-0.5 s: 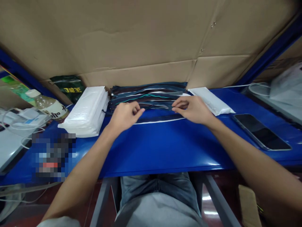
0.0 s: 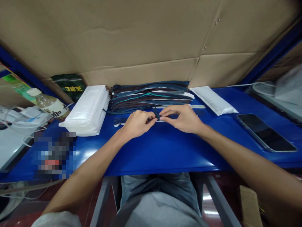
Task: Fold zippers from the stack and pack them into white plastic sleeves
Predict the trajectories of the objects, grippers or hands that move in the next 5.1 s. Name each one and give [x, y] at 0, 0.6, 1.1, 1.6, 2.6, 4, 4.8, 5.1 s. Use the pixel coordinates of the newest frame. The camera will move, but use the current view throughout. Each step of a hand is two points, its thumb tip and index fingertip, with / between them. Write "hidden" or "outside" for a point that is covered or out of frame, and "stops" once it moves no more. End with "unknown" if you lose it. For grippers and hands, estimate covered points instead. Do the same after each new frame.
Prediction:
blue-gray zipper: [144, 109] [152, 107] [159, 116] [158, 118] stops
dark navy zipper: hidden hidden hidden [150, 94] [150, 106] [159, 105] [152, 93] [151, 100]
left hand: [156, 120]/[155, 123] [127, 111]/[128, 114] [115, 123]/[112, 126] [114, 104]/[113, 101] [148, 105]/[148, 109] [145, 109]/[150, 107] [113, 98]/[112, 94] [137, 107]/[139, 102]
right hand: [161, 119]/[160, 116] [186, 107]/[185, 103] [204, 111]/[202, 104] [192, 103]/[198, 104] [161, 117]/[160, 114] [174, 103]/[175, 106] unknown

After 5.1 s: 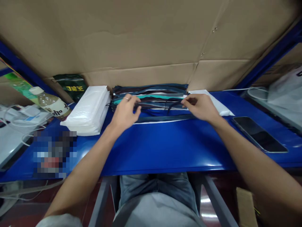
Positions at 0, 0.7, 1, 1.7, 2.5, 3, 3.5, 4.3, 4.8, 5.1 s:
dark navy zipper: [152, 101] [148, 105] [151, 105] [165, 104] [165, 113] [160, 118] stops
teal zipper: [150, 96] [150, 96] [150, 96] [150, 96] [150, 96] [150, 96] [149, 97] [144, 84] [159, 91] [159, 91]
left hand: [139, 107]/[140, 102] [158, 114]/[157, 117] [156, 114]/[154, 117] [114, 109]/[112, 112] [116, 111]/[110, 117] [117, 105]/[115, 101] [119, 104]/[116, 101] [135, 99]/[136, 100] [165, 116]/[164, 116] [166, 115]/[165, 118]
right hand: [182, 102]/[183, 105] [162, 115]/[160, 114] [163, 113]/[161, 114] [218, 104]/[216, 103] [209, 106]/[215, 107] [201, 101]/[208, 104] [195, 100]/[200, 102] [170, 109]/[169, 108] [162, 117]/[162, 119] [162, 117]/[165, 118]

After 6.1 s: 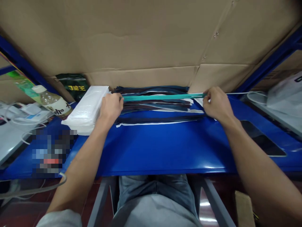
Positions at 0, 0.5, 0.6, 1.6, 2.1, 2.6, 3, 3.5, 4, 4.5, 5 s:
teal zipper: [160, 97] [150, 107] [148, 107] [157, 108] [164, 115] [162, 118] [157, 120] [157, 121] [158, 122] [158, 128] [163, 129]
left hand: [122, 99]/[122, 100] [156, 117]/[151, 116] [159, 120]/[157, 118] [133, 109]/[132, 111] [119, 119]/[115, 121] [124, 119]/[114, 120] [146, 122]/[153, 119] [149, 123]/[152, 123] [149, 123]/[150, 126] [152, 128]/[159, 130] [161, 132]/[160, 135]

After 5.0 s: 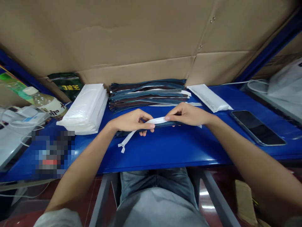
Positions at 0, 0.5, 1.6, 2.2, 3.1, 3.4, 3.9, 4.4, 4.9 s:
teal zipper: [159, 125] [153, 118] [152, 114] [155, 113] [155, 110] [155, 110] [154, 110] [154, 110] [152, 110]
white and dark zipper bunch: [158, 120] [152, 114] [151, 118] [154, 117] stops
left hand: [156, 128]/[155, 131] [138, 121]/[142, 121] [115, 101]/[115, 95] [142, 117]/[144, 115] [141, 114]/[142, 113] stops
right hand: [166, 121]/[173, 126] [170, 114]/[166, 114] [175, 112]/[172, 112] [172, 111]/[169, 113] [172, 110]/[169, 109] [170, 113]/[168, 113] [169, 111]/[167, 112] [167, 112]/[166, 114] [170, 110]/[163, 113]

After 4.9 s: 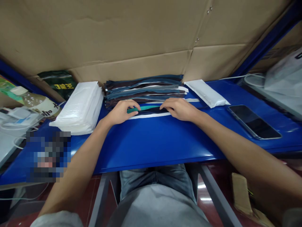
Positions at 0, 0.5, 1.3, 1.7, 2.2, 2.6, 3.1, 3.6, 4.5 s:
dark navy zipper: [155, 110] [154, 110] [155, 111] [154, 111] [153, 110] [153, 110] [152, 110] [152, 109] [152, 116]
white and dark zipper bunch: [151, 115] [151, 115] [151, 115] [151, 115] [151, 115] [151, 115] [150, 117] [151, 114] [147, 120]
left hand: [139, 113]/[141, 111] [139, 113]/[141, 112] [139, 113]/[141, 114] [140, 112]/[140, 114] [138, 109]/[139, 109] [138, 110]/[142, 113] [141, 113]/[143, 113] [141, 114]/[143, 113] [133, 119]/[134, 120]
right hand: [167, 108]/[160, 110] [167, 107]/[161, 110] [164, 108]/[162, 110] [165, 109]/[160, 112] [161, 113]/[160, 112] [162, 111]/[161, 112] [161, 113]/[158, 114] [161, 110]/[160, 113] [164, 115]/[157, 116]

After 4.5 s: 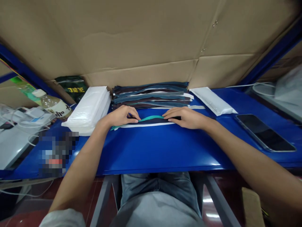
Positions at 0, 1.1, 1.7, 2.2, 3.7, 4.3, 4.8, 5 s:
gray zipper: hidden [150, 96] [161, 101] [158, 104] [160, 106] [156, 96] [141, 108] [143, 107]
left hand: [139, 123]/[140, 123] [127, 99]/[128, 100] [165, 120]/[163, 120] [155, 118]/[158, 122] [161, 115]/[161, 121] [121, 102]/[122, 97] [160, 117]/[159, 119] [158, 115]/[159, 118]
right hand: [169, 120]/[162, 121] [166, 118]/[159, 116] [162, 118]/[162, 121] [162, 117]/[162, 118] [164, 115]/[165, 119] [199, 94]/[199, 97] [164, 116]/[163, 114] [164, 115]/[164, 113]

